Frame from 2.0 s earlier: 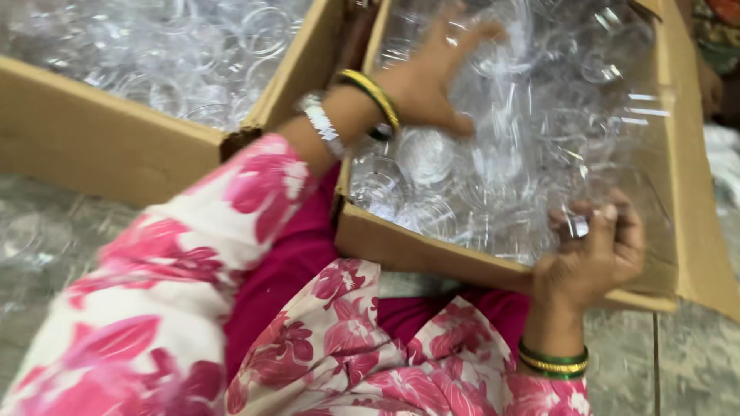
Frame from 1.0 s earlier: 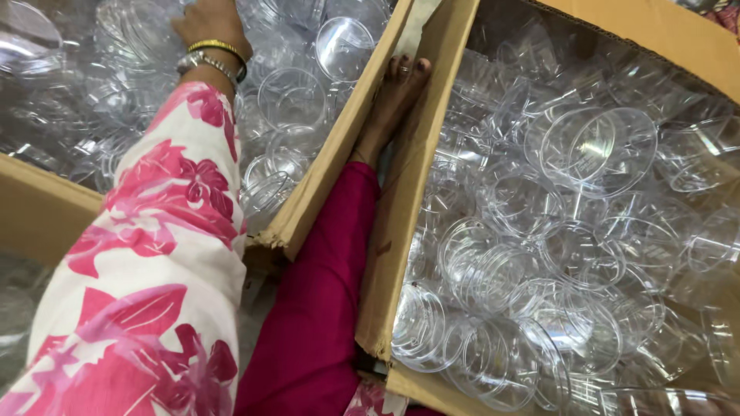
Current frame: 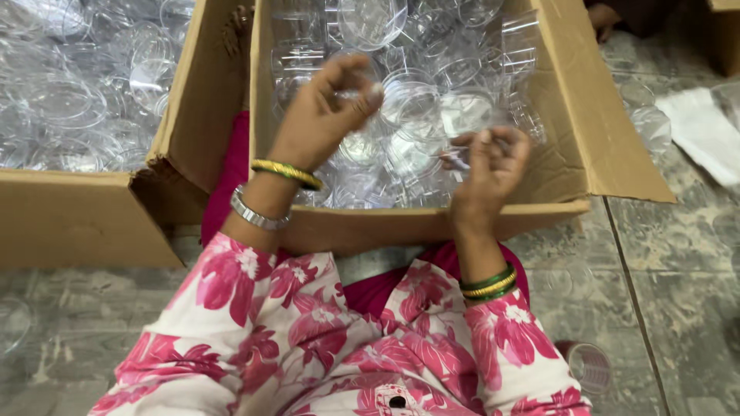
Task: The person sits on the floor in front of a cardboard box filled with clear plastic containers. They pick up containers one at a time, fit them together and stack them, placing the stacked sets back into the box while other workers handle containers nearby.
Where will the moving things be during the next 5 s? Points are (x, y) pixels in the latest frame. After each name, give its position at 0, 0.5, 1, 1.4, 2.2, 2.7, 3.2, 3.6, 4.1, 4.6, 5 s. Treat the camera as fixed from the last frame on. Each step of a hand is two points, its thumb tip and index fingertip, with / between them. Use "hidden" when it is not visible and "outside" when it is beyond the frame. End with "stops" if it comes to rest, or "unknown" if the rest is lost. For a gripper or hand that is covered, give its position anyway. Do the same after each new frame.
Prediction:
clear plastic cup: (480, 156) (374, 173) (331, 148) (368, 264) (385, 304) (382, 309) (612, 291) (596, 288) (577, 285) stops
clear round lid: hidden (464, 114) (443, 85) (408, 263) (412, 308) (411, 317) (624, 284) (610, 285) (592, 285) stops
clear round lid: hidden hidden hidden (462, 119) (462, 119) (462, 119) (462, 119) (462, 119) (427, 151) (456, 170) (482, 162)
left hand: (378, 96)/(370, 62) (368, 176)/(384, 125) (304, 121)/(304, 97) (350, 257)/(363, 209) (379, 287)/(385, 252) (380, 296)/(383, 257) (364, 279)/(364, 248) (341, 264)/(346, 248) (312, 212)/(311, 189) (464, 139)/(446, 147) (376, 69)/(352, 57)
right hand: (479, 133)/(491, 124) (405, 141)/(400, 129) (436, 104)/(440, 94) (441, 243)/(436, 221) (411, 329)/(421, 253) (403, 353)/(415, 263) (572, 266)/(647, 254) (593, 231)/(617, 230) (408, 146)/(410, 137) (423, 195)/(477, 107) (440, 174)/(517, 114)

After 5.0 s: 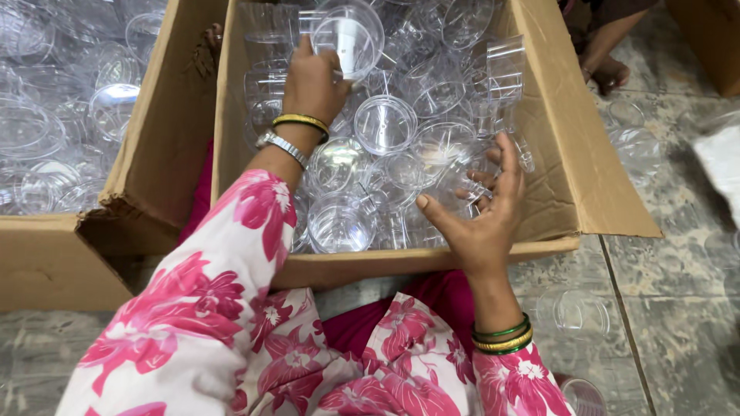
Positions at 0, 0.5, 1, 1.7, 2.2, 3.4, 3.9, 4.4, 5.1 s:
clear plastic cup: (346, 40) (374, 297) (354, 356) (350, 385) (356, 386) (363, 389) (397, 380) (593, 315) (621, 332)
clear round lid: (468, 187) (486, 222) (420, 353) (388, 361) (391, 370) (392, 388) (440, 387) (610, 314) (648, 337)
left hand: (358, 85)/(333, 74) (368, 296)/(345, 223) (333, 305)/(336, 284) (347, 300)/(370, 295) (352, 306)/(373, 300) (344, 302)/(377, 309) (340, 322)/(366, 295) (317, 302)/(334, 287) (303, 188)/(308, 184)
right hand: (423, 201)/(503, 139) (486, 254)/(503, 164) (423, 399)/(421, 276) (381, 404)/(387, 296) (385, 415)/(392, 305) outside/(398, 316) (407, 408)/(447, 300) (561, 295)/(617, 288) (436, 165)/(449, 162)

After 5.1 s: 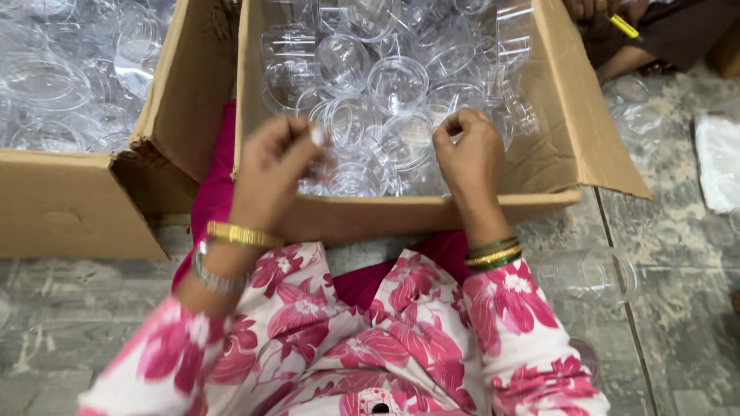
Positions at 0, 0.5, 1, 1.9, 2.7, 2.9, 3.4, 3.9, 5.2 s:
clear plastic cup: (370, 14) (370, 14) (358, 82) (347, 269) (359, 280) (363, 284) (363, 284) (358, 292) hidden
clear round lid: (454, 107) (451, 107) (471, 101) (397, 254) (388, 280) (392, 284) (393, 284) (386, 292) hidden
left hand: (315, 140)/(319, 138) (367, 62)/(359, 22) (374, 92)/(345, 69) (342, 246)/(353, 218) (348, 245)/(363, 226) (351, 253)/(366, 231) (353, 256)/(364, 230) (345, 257)/(363, 235) (281, 227)/(305, 213)
right hand: (429, 132)/(441, 129) (413, 135)/(428, 114) (472, 103)/(492, 83) (394, 298)/(405, 230) (384, 327)/(390, 230) (385, 332)/(395, 234) (382, 334)/(395, 234) (378, 342)/(392, 244) (570, 222)/(615, 210)

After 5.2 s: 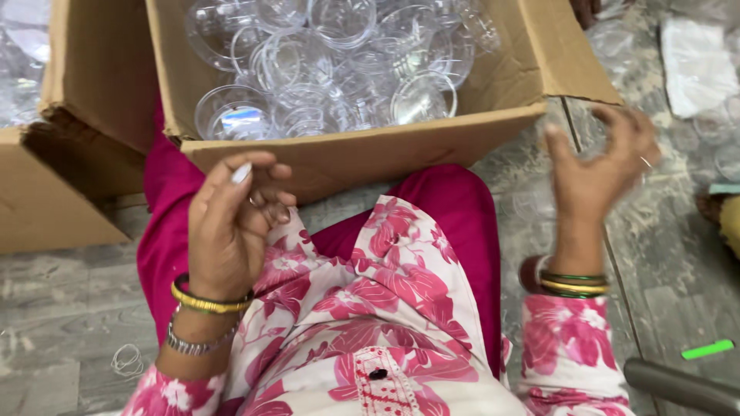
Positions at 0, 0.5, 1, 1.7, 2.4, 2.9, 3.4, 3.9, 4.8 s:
clear plastic cup: hidden outside outside (325, 70) (293, 210) (312, 249) (318, 262) (626, 152) (687, 128)
clear round lid: (423, 101) (383, 86) (418, 59) (383, 110) (333, 214) (363, 242) (354, 259) (646, 142) (675, 129)
left hand: (237, 175)/(263, 157) outside outside (333, 64)/(291, 30) (248, 200)/(290, 169) (305, 248)/(314, 196) (314, 255)/(321, 204) (295, 223)/(310, 198) (289, 231)/(304, 219)
right hand: (546, 136)/(590, 114) (380, 76)/(382, 60) (437, 62)/(439, 50) (407, 53)/(391, 57) (349, 211)/(356, 190) (352, 303)/(367, 197) (341, 322)/(337, 210) (568, 160)/(665, 127) (490, 262)/(506, 237)

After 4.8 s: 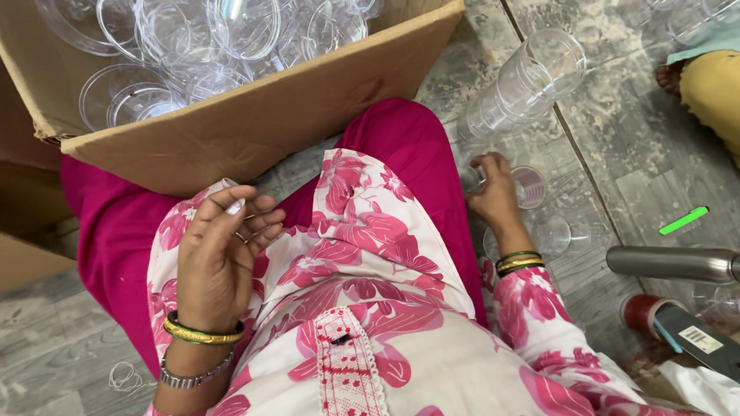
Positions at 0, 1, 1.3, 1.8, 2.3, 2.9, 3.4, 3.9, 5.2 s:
clear lidded plastic container: (480, 179) (495, 124) (519, 109) (513, 111) (504, 113) stops
clear plastic cup: hidden hidden hidden outside outside outside outside (147, 22) (281, 197)
clear round lid: hidden hidden hidden hidden outside outside outside outside (323, 181)
left hand: (232, 209)/(246, 194) (238, 217)/(251, 202) (241, 214)/(252, 201) (271, 195)/(276, 185) (198, 143)/(203, 132) outside outside (182, 47)/(136, 44) (268, 163)/(281, 145)
right hand: (463, 192)/(472, 162) (469, 131)/(504, 113) (488, 118)/(525, 101) (473, 37)/(489, 23) outside outside outside outside (327, 232)/(293, 128)

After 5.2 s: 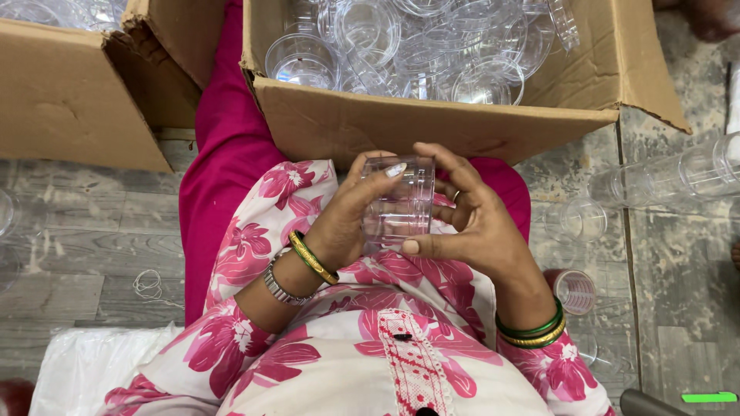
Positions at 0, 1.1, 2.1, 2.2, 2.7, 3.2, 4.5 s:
clear plastic cup: (391, 205) (577, 182) hidden hidden hidden hidden hidden
clear round lid: (423, 206) (591, 183) hidden hidden hidden hidden hidden
tall clear plastic jar: (301, 64) (301, 64) (301, 64) (301, 64) (308, 63) (316, 13) outside
left hand: (388, 170)/(396, 158) (372, 181)/(391, 161) outside outside (303, 40)/(306, 31) outside outside
right hand: (410, 251)/(421, 151) (526, 180)/(607, 175) (408, 72)/(359, 11) (407, 75)/(364, 15) (398, 82)/outside (396, 56)/(382, 29) outside

